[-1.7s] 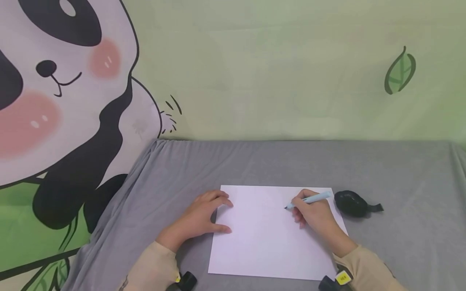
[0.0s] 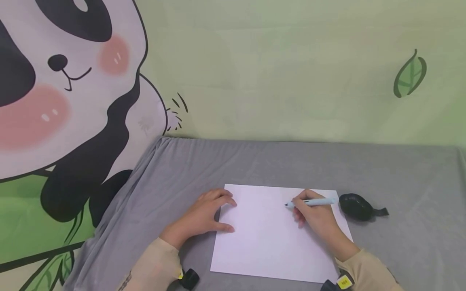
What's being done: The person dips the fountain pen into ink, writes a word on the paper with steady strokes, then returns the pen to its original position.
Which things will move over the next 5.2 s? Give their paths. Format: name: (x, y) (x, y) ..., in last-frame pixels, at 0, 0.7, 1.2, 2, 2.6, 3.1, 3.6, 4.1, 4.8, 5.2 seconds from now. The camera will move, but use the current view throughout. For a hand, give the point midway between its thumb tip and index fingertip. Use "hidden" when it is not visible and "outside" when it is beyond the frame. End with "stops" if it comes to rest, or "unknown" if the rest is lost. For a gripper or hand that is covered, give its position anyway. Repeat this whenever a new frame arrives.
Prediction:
light blue fountain pen: (310, 203) (307, 204) (307, 204) (307, 205) (307, 206) (306, 207) (305, 209) (304, 210) stops
right hand: (286, 197) (283, 198) (284, 200) (284, 201) (283, 202) (283, 204) (282, 205) (281, 207) (279, 209) (278, 210)

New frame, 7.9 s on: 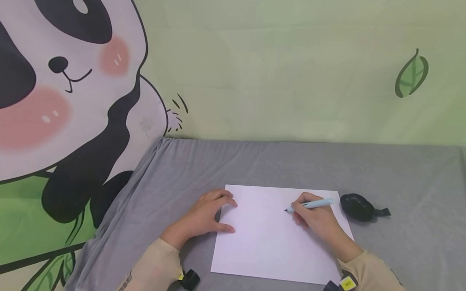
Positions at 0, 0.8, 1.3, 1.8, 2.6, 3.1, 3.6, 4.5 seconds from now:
light blue fountain pen: (309, 205) (312, 205) (313, 205) (315, 205) (317, 204) stops
right hand: (286, 202) (289, 203) (290, 203) (293, 204) (295, 204) stops

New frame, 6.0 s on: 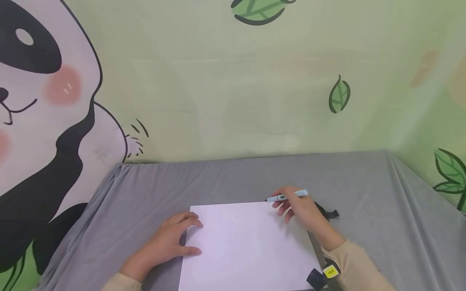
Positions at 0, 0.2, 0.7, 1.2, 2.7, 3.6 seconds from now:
light blue fountain pen: (287, 196) (292, 194) (307, 193) (318, 194) (339, 220) hidden
right hand: (270, 189) (277, 187) (290, 187) (307, 185) (329, 213) unknown

